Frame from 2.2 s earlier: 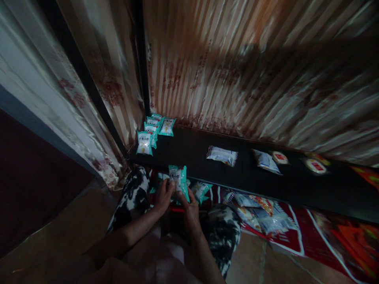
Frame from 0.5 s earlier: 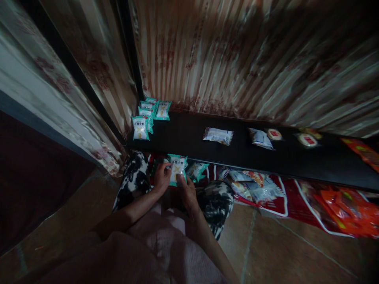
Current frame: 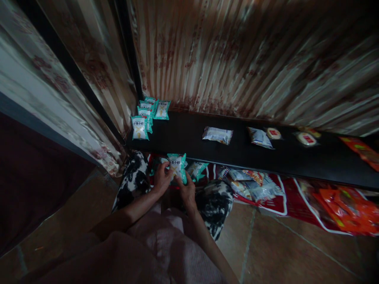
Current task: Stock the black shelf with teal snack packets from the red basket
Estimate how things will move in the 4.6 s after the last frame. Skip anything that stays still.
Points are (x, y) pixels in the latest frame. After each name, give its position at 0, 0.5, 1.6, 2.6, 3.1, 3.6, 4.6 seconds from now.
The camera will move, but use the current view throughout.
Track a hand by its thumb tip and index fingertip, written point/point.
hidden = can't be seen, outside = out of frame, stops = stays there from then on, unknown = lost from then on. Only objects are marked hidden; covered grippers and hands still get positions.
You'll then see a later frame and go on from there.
teal snack packet: (177, 167) (176, 166) (169, 162) (170, 170) (170, 169) (172, 160) (170, 139)
left hand: (171, 169)/(170, 163) (175, 168)/(171, 162) (166, 161)/(167, 162) (166, 161)/(169, 164) (169, 162)/(168, 162) (167, 158)/(169, 155) (166, 143)/(163, 141)
right hand: (178, 176)/(181, 169) (176, 177)/(181, 167) (168, 189)/(166, 178) (180, 176)/(179, 173) (179, 176)/(180, 171) (174, 172)/(178, 163) unknown

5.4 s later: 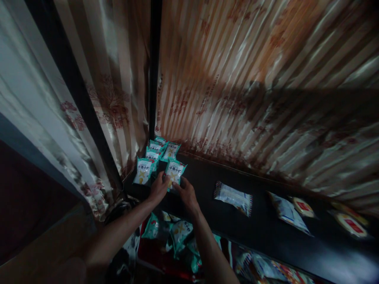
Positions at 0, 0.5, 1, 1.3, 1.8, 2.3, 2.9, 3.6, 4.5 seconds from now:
teal snack packet: (174, 173) (174, 164) (172, 161) (170, 159) (169, 159) (168, 159) (168, 160) (167, 164) (167, 164)
teal snack packet: (207, 246) (207, 246) (207, 246) (207, 246) (207, 246) (207, 246) (207, 246) (207, 246) (198, 255)
left hand: (168, 176)/(165, 172) (168, 169)/(166, 165) (170, 170)/(167, 160) (169, 170)/(166, 160) (166, 170)/(167, 159) (166, 170)/(168, 160) (167, 174)/(169, 162) outside/(171, 269) (150, 279)/(160, 278)

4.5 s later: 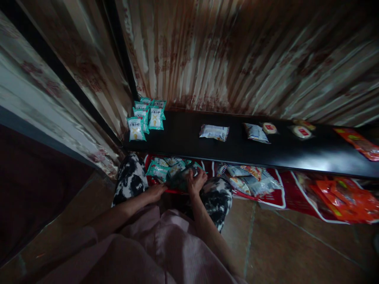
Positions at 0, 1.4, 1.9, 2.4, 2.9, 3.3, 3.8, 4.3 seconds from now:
teal snack packet: (191, 173) (178, 175) (172, 175) (169, 168) (171, 161) (177, 159) (168, 157) (166, 162)
left hand: (161, 193)/(168, 192) (172, 179)/(171, 171) (169, 167)/(171, 169) (165, 160)/(165, 163) (165, 156)/(163, 156) (169, 156)/(168, 158) (168, 155)/(167, 154) (161, 155)/(165, 156)
right hand: (191, 171)/(196, 168) (179, 176)/(180, 171) (176, 175)/(175, 167) (173, 175)/(174, 167) (174, 169)/(179, 160) (178, 169)/(185, 158) (176, 178)/(170, 165) (178, 174)/(175, 165)

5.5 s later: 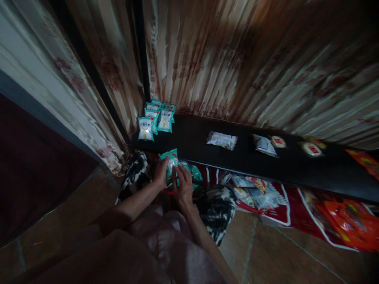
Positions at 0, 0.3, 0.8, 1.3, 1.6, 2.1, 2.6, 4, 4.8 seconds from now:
teal snack packet: (170, 163) (174, 163) (178, 166) (175, 159) (170, 152) (168, 144) (167, 140) (168, 126) (166, 124)
left hand: (168, 157)/(170, 159) (171, 162)/(173, 162) (173, 165)/(172, 161) (171, 161)/(168, 158) (167, 155)/(164, 154) (165, 150)/(162, 146) (163, 146)/(161, 142) (163, 140)/(163, 133) (164, 139)/(164, 133)
right hand: (177, 177)/(175, 167) (175, 177)/(180, 166) (175, 173)/(183, 167) (179, 166)/(178, 161) (173, 160)/(174, 153) (171, 150)/(171, 145) (168, 148)/(171, 141) (169, 133)/(173, 128) (168, 131)/(173, 126)

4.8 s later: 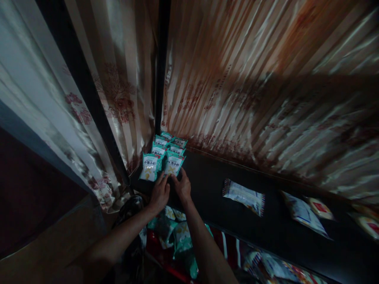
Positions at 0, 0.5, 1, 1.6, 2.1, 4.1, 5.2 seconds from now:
left hand: (167, 185)/(169, 175) (167, 186)/(168, 175) (169, 184)/(170, 171) (169, 184)/(171, 170) (169, 184)/(170, 169) (154, 181)/(153, 168) (150, 174)/(144, 160)
right hand: (174, 174)/(180, 167) (173, 174)/(180, 168) (173, 172)/(181, 165) (173, 172)/(180, 165) (175, 167)/(182, 160) (174, 216)/(173, 194) (172, 178)/(172, 169)

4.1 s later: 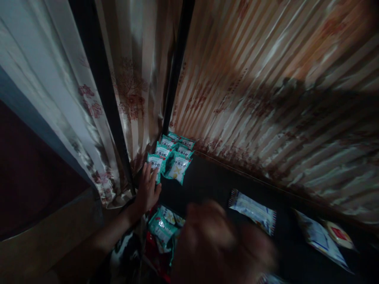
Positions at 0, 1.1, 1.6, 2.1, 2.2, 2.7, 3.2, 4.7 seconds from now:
left hand: (158, 183)/(159, 169) (155, 175)/(150, 160) (175, 185)/(177, 174) (175, 184)/(176, 172) (174, 184)/(176, 173) (175, 185)/(177, 174) (170, 207)/(175, 199) unknown
right hand: (181, 226)/(180, 202) (178, 182)/(178, 173) (178, 183)/(179, 174) (178, 183)/(179, 173) (177, 183)/(179, 173) (179, 186)/(180, 175) (191, 250)/(186, 233) (183, 238)/(187, 226)

